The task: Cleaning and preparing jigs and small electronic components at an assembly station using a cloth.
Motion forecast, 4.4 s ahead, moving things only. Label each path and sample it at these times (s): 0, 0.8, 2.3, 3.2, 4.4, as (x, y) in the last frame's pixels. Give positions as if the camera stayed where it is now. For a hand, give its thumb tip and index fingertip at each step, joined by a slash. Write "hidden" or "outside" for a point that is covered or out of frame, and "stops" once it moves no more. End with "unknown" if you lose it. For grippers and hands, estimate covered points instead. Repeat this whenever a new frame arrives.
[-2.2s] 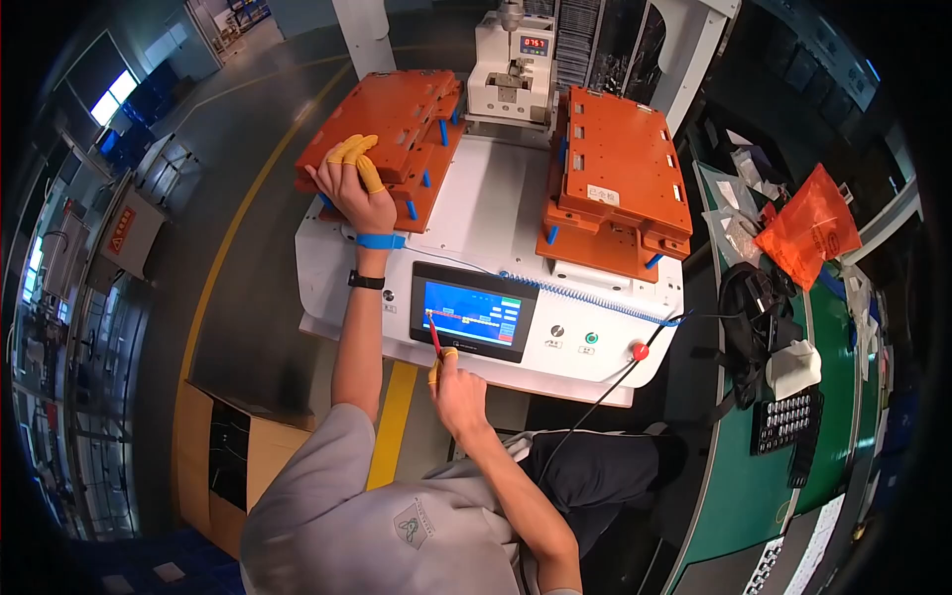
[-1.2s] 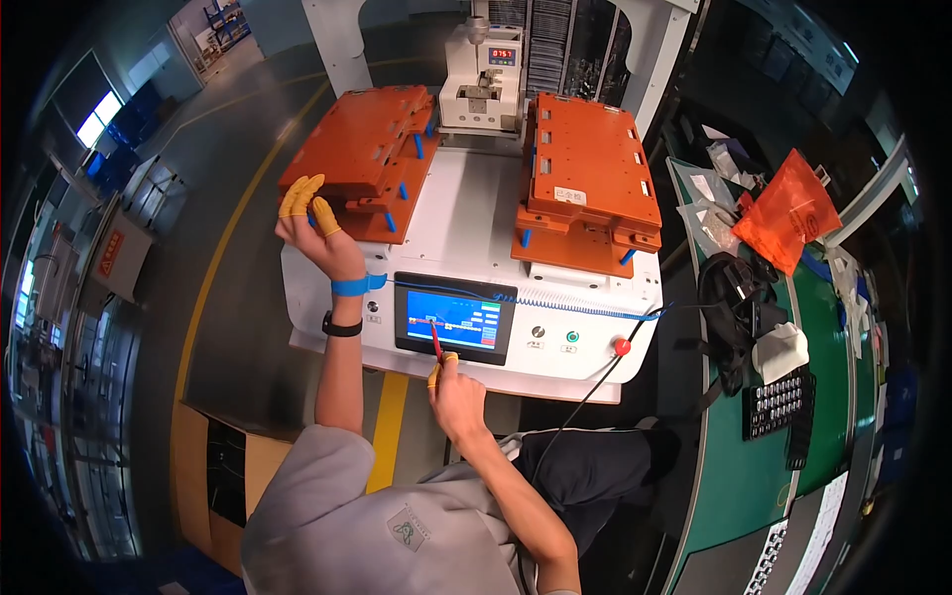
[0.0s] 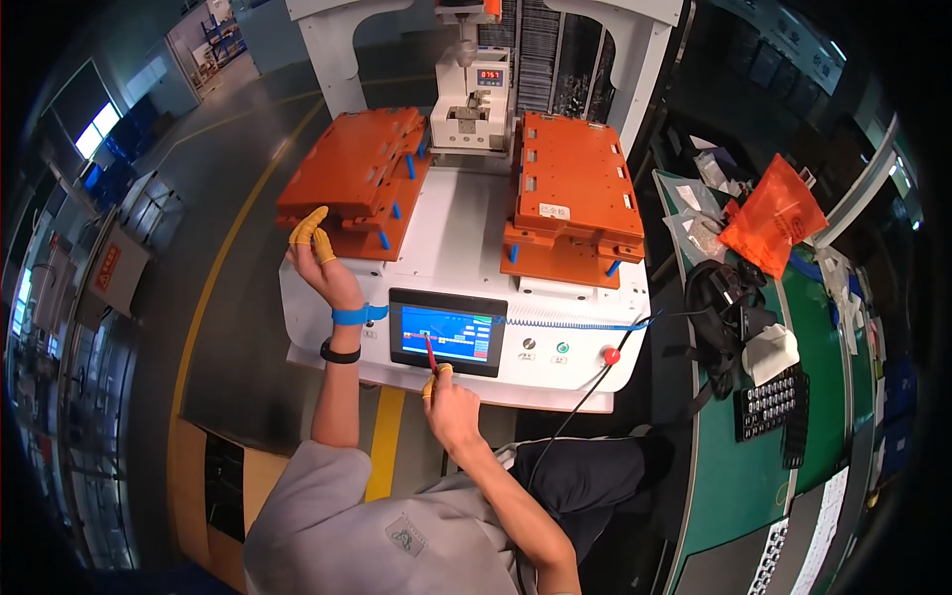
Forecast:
red stylus pen: (430, 353) (431, 355) (452, 250) (452, 250) hidden
orange hinged jig: (574, 177) (574, 177) (574, 177) (580, 164) (727, 524)
left hand: (317, 230)/(320, 211) (306, 236)/(308, 216) (578, 258)/(596, 269) (580, 185)/(590, 208) (693, 518)/(703, 503)
right hand: (427, 391)/(442, 376) (427, 389)/(442, 377) (478, 448)/(491, 422) (603, 488)/(629, 467) outside

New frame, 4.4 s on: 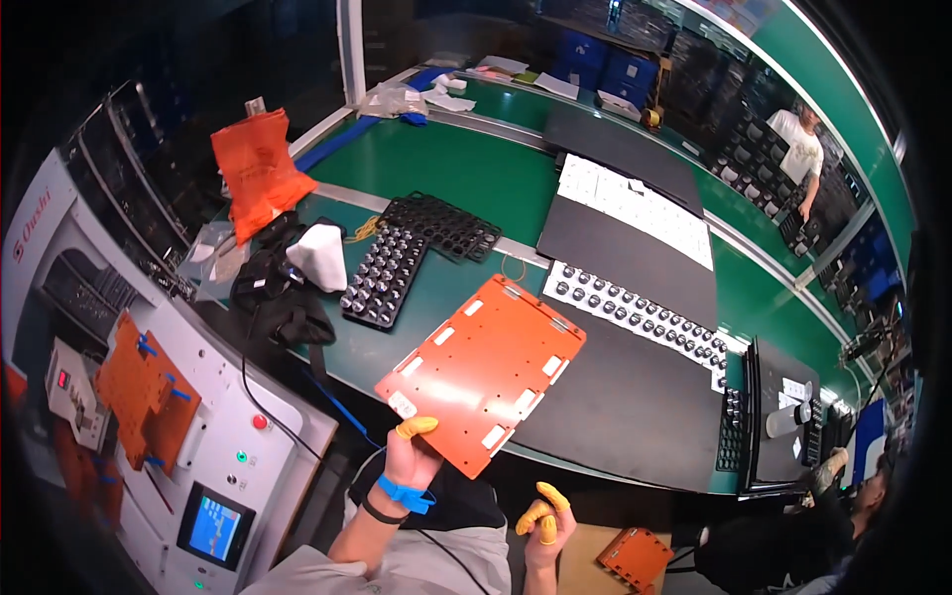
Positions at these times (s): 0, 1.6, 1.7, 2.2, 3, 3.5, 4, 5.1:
orange hinged jig: (482, 369) (460, 327) (462, 327) (461, 329) (465, 338) stops
white square lens module: hidden hidden hidden hidden (510, 313) (509, 314) (521, 306) (629, 370)
white square lens module: hidden hidden hidden hidden (506, 348) (506, 348) (512, 344) (647, 397)
left hand: (428, 421)/(438, 391) (420, 397)/(397, 370) (419, 396)/(396, 370) (414, 396)/(391, 370) (409, 400)/(390, 368) (408, 399)/(388, 370) (401, 396)/(387, 366) (434, 282)/(430, 282)
right hand: (543, 515)/(540, 483) (444, 397)/(462, 361) (443, 398)/(462, 361) (453, 395)/(458, 364) (564, 198)/(563, 191) (523, 320)/(538, 330) (543, 310)/(546, 316) (497, 386)/(508, 398)

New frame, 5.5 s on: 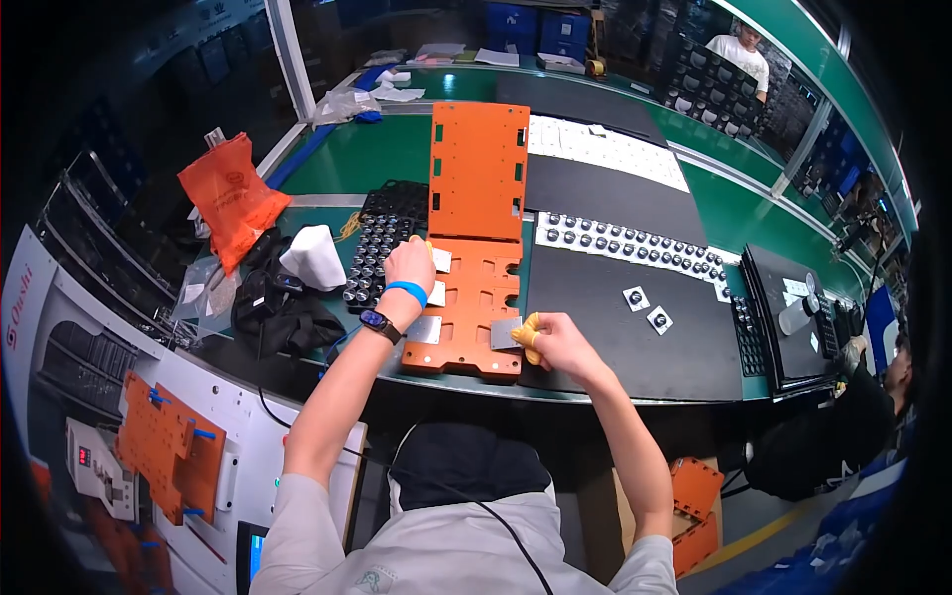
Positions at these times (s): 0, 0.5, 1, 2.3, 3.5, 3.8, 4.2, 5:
white square lens module: (659, 320) (659, 320) (659, 320) (659, 320) (659, 320) (659, 320) (659, 320) (678, 310)
white square lens module: (506, 333) (624, 326) (619, 343) stops
white square lens module: (440, 260) (552, 279) hidden (481, 266) (714, 297) (715, 295) (718, 292) (714, 281)
white square lens module: (436, 293) hidden hidden hidden (578, 322) stops
left hand: (423, 247)/(417, 251) (536, 261)/(534, 257) (590, 303)/(586, 301) (601, 338)/(600, 320) (466, 353)/(462, 354) stops
right hand: (515, 332)/(523, 346) (635, 334)/(639, 332) (619, 366)/(621, 365) (479, 287)/(517, 283) (714, 297)/(724, 290) (714, 295)/(730, 282) (715, 292)/(735, 269) (685, 321)/(696, 309)

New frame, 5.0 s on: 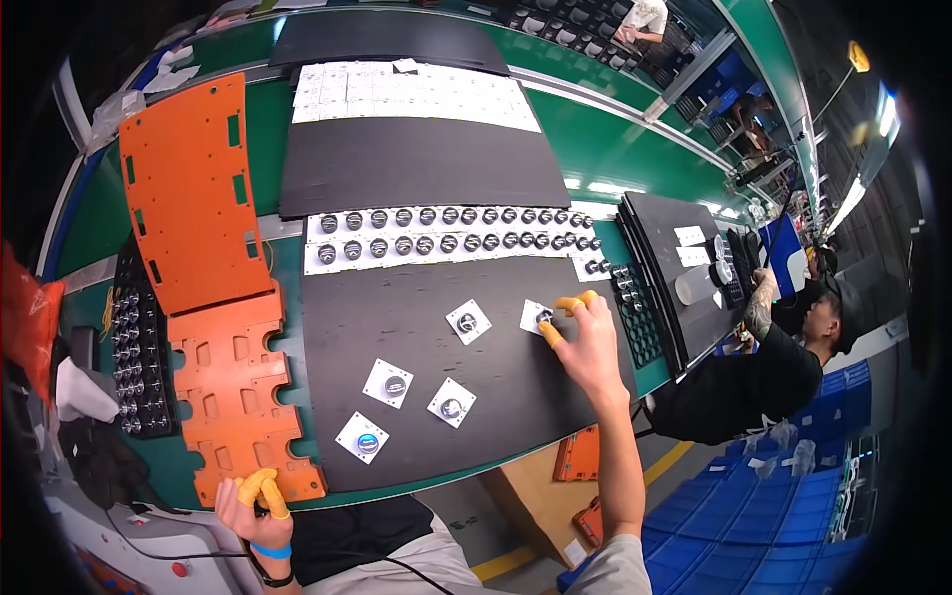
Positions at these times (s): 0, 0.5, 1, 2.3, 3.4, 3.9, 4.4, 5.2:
white square lens module: (469, 321) (469, 321) (469, 321) (560, 272) stops
white square lens module: (537, 317) (574, 275) (576, 269) hidden (574, 268) stops
white square lens module: (451, 403) (451, 403) (451, 403) (451, 403) (476, 347) (507, 310) (544, 272) (539, 270)
right hand: (549, 326)/(563, 307) (583, 280)/(589, 266) (580, 273)/(588, 261) (567, 278)/(575, 261) (498, 371)/(503, 347) (524, 319)/(532, 297) (554, 278)/(562, 259) (407, 385)/(417, 364)

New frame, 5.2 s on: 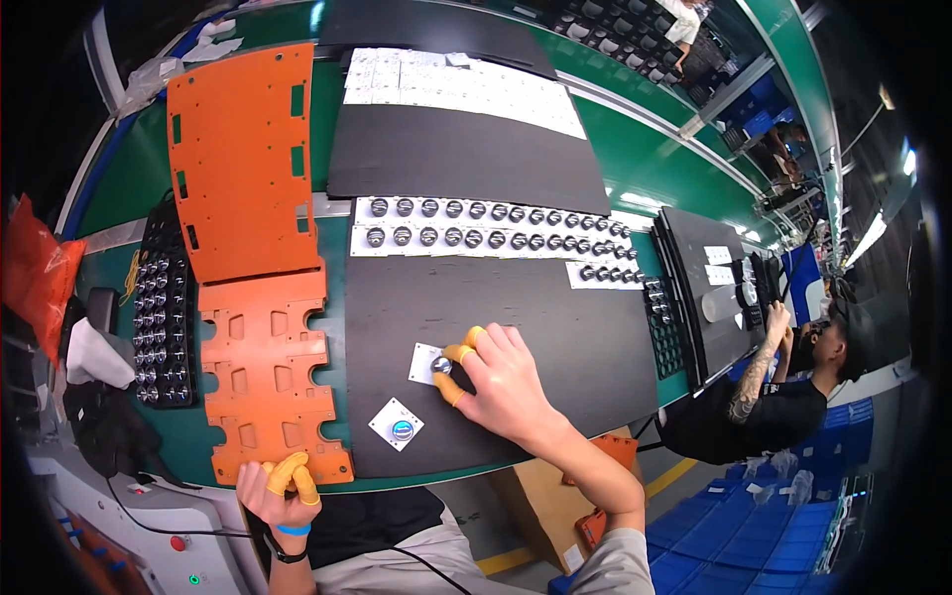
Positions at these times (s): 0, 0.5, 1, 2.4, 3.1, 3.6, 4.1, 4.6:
white square lens module: (431, 364) (553, 297) (569, 277) hidden hidden hidden hidden hidden
white square lens module: (396, 424) (396, 424) (396, 424) (543, 288) (552, 272) (544, 272) hidden hidden
left hand: (299, 461)/(294, 457) (304, 463)/(297, 457) (302, 463)/(297, 459) (310, 463)/(304, 458) (313, 469)/(302, 465) (315, 470)/(311, 463) stops
right hand: (446, 375)/(460, 354) (565, 307)/(571, 289) (578, 285)/(583, 267) (553, 297)/(552, 271) (556, 278)/(559, 251) (522, 236)/(523, 212) (409, 98)/(453, 77) (353, 83)/(386, 60)

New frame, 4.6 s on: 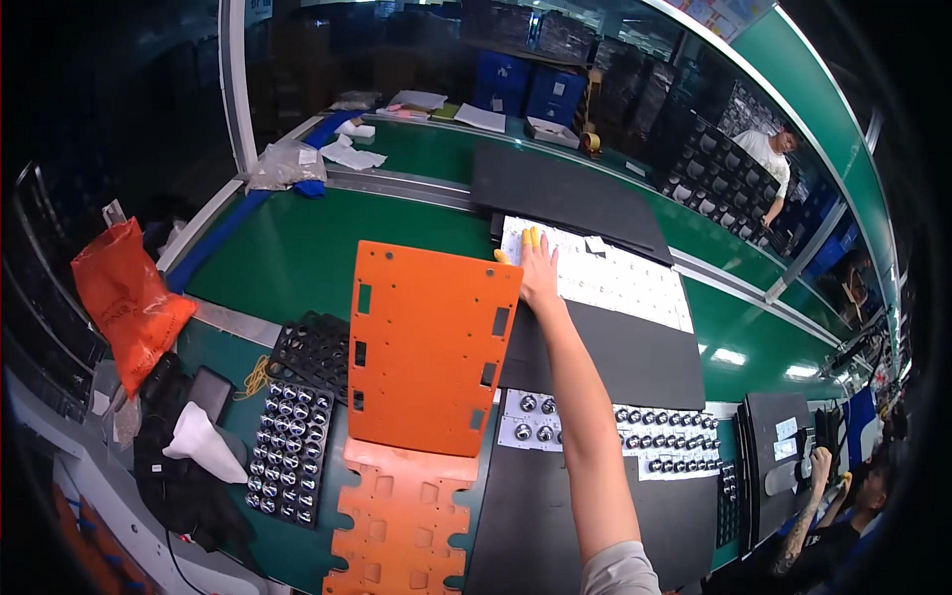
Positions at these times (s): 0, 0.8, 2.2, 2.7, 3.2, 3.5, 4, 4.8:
small white circuit board: hidden hidden (518, 311) (533, 325) (515, 458) (520, 468) (511, 473) (509, 465)
small white circuit board: hidden hidden (540, 357) (540, 357) (536, 359) (534, 353) (566, 358) (513, 464)
small white circuit board: hidden (503, 245) (510, 329) (522, 311) stops
left hand: outside outside (427, 589)/(419, 589) (516, 448)/(542, 448) (519, 432)/(545, 439) (524, 437)/(555, 444) (518, 429)/(528, 449) (512, 422)/(530, 434)
right hand: (498, 250)/(527, 229) (495, 273)/(512, 247) (523, 322)/(525, 307) (542, 319)/(547, 315) (540, 352)/(540, 342) (544, 348)/(543, 338) (576, 355)/(572, 346) (550, 405)/(563, 400)

